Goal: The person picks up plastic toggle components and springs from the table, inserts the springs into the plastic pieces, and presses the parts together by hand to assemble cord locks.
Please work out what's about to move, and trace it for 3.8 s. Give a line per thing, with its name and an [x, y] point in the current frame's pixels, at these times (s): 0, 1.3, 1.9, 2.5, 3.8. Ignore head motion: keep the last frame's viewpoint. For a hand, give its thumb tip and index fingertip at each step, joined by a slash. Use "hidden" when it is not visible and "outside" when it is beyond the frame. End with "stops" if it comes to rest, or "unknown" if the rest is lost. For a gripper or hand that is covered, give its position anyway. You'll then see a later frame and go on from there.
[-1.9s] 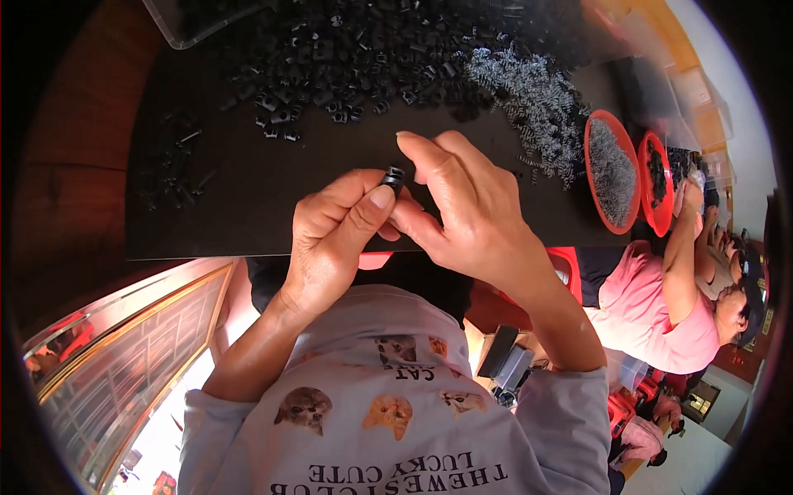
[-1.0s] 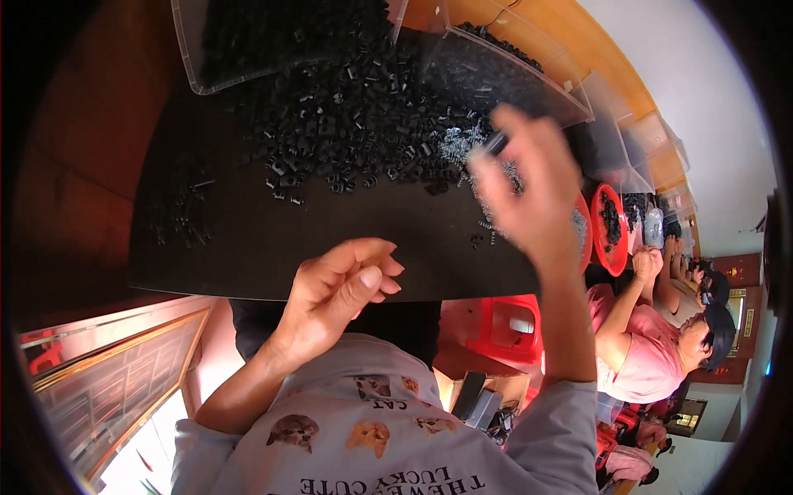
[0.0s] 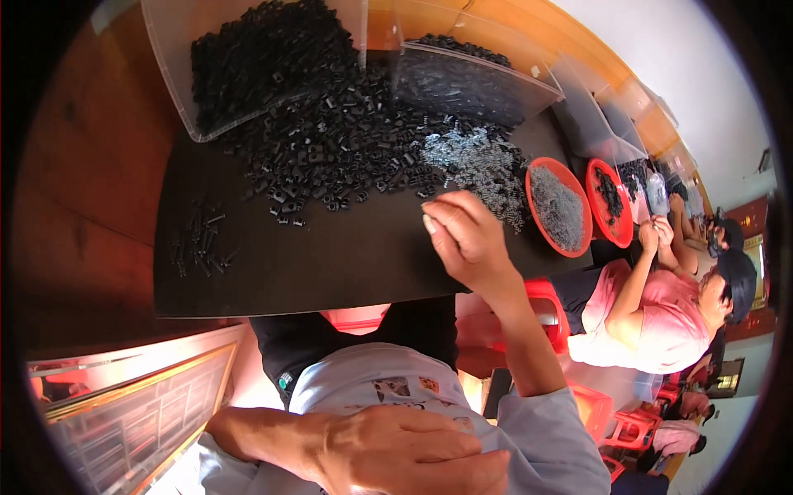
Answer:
left hand: outside/[480, 487] [373, 285]/[375, 290] [368, 284]/[375, 290] [371, 287]/[376, 290] [393, 244]/[393, 243]
right hand: [428, 221]/[428, 207] [425, 169]/[413, 154] [439, 279]/[468, 282] [467, 274]/[476, 271] [402, 254]/[392, 218]

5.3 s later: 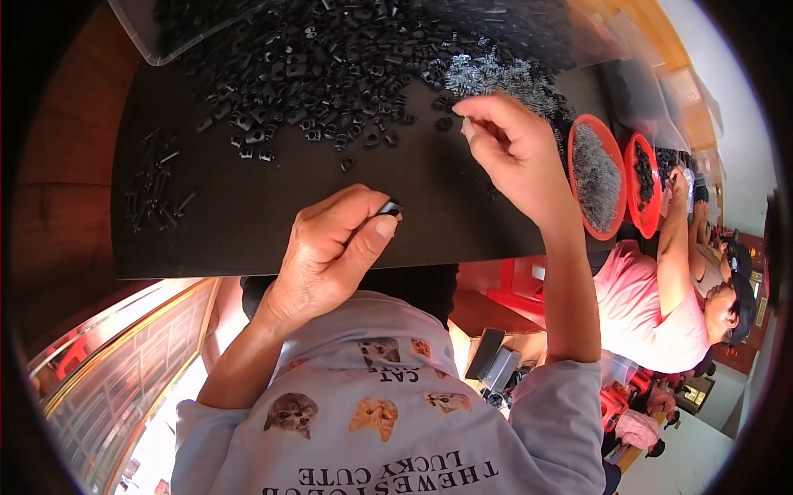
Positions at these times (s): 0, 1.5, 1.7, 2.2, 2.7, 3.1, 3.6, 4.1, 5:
black plastic cord lock plunger: hidden hidden [444, 123] [429, 156] [407, 208] [400, 208] [397, 202] [395, 197] hidden
left hand: [390, 220]/[388, 219] [388, 212]/[391, 214] [391, 215]/[389, 215] [385, 214]/[390, 211] [385, 221]/[391, 222] [390, 220]/[391, 230] [389, 221]/[391, 230] [378, 207]/[392, 217] [376, 213]/[389, 233]
right hand: [474, 128]/[461, 112] [451, 124]/[449, 111] [449, 127]/[451, 118] [423, 187]/[421, 177] [421, 203]/[414, 197] [417, 205]/[416, 210] [413, 201]/[407, 210] [386, 233]/[405, 189] outside

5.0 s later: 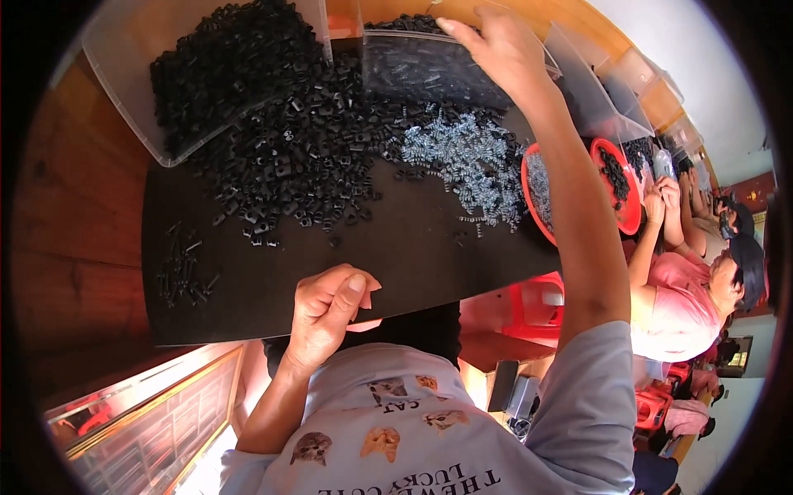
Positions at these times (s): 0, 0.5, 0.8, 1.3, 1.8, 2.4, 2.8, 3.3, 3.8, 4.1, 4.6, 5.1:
black plastic cord lock body: hidden hidden [374, 168] [363, 255] [357, 269] [362, 269] [365, 271] stops
small metal spring: hidden hidden hidden hidden hidden hidden [379, 241] [365, 264] hidden hidden hidden hidden
left hand: [361, 274]/[376, 289] [374, 279]/[378, 287] [373, 282]/[377, 288] [354, 264]/[368, 261] [358, 273]/[361, 291] [361, 273]/[365, 280] [364, 275]/[368, 282] stops
right hand: [455, 28]/[484, 25] [379, 149]/[367, 137] [384, 171]/[377, 161] [371, 256]/[354, 235] [445, 184]/[444, 179] [436, 173]/[429, 167] [385, 232]/[381, 230] [366, 256]/[363, 253] [370, 259]/[371, 253] [365, 270]/[366, 263] [375, 271]/[366, 259] [383, 274]/[372, 261]

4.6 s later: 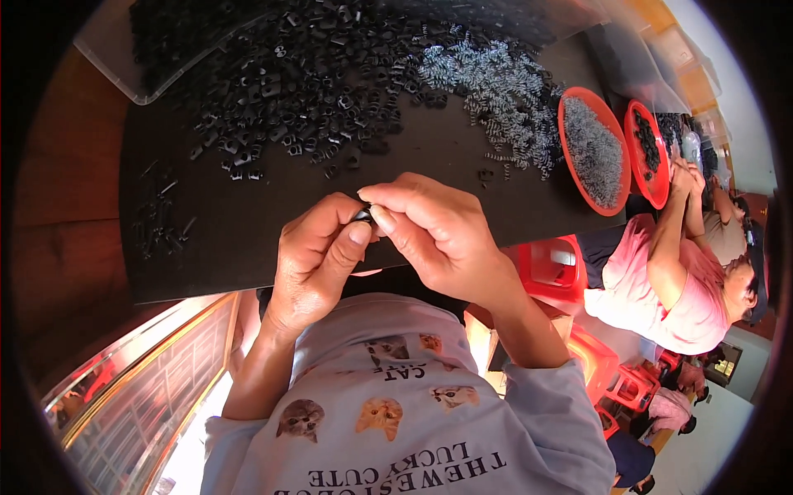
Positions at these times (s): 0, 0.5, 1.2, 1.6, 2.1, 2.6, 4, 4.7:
black plastic cord lock plunger: hidden hidden hidden hidden hidden [404, 135] [379, 199] [378, 202]
left hand: [366, 223]/[368, 228] [365, 224]/[368, 232] [367, 216]/[371, 225] [363, 220]/[368, 230] [356, 217]/[363, 229] [354, 214]/[365, 227] [361, 216]/[375, 219] [369, 211]/[377, 213]
right hand: [377, 212]/[367, 197] [388, 217]/[375, 199] [394, 237]/[373, 196] [417, 135]/[404, 121] [421, 120]/[409, 109] [404, 145]/[409, 137] [396, 188]/[398, 190] [397, 198]/[400, 199]

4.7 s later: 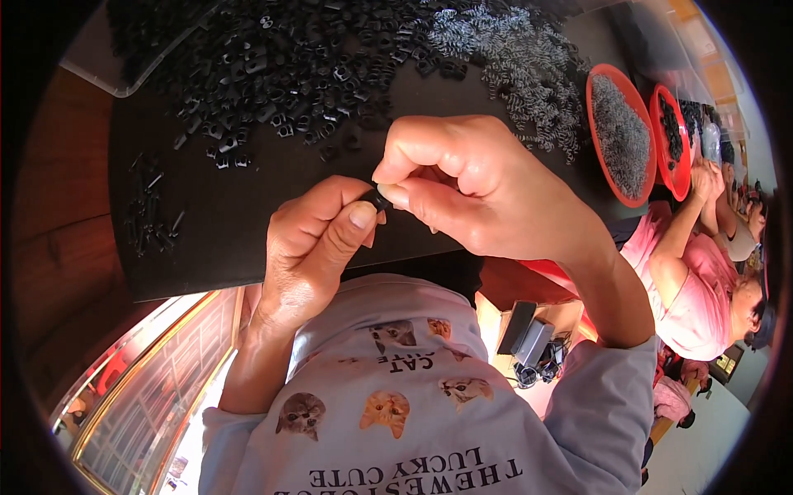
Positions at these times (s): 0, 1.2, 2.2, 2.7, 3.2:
black plastic cord lock body: [374, 200] [374, 203] [369, 192] [402, 181] hidden
left hand: [372, 203]/[382, 201] [369, 200]/[379, 211] [355, 197]/[379, 198] [335, 189]/[367, 214] [348, 199]/[372, 221]
right hand: [405, 188]/[409, 190] [405, 194]/[407, 198] [377, 227]/[391, 176] [399, 185]/[445, 168] unknown

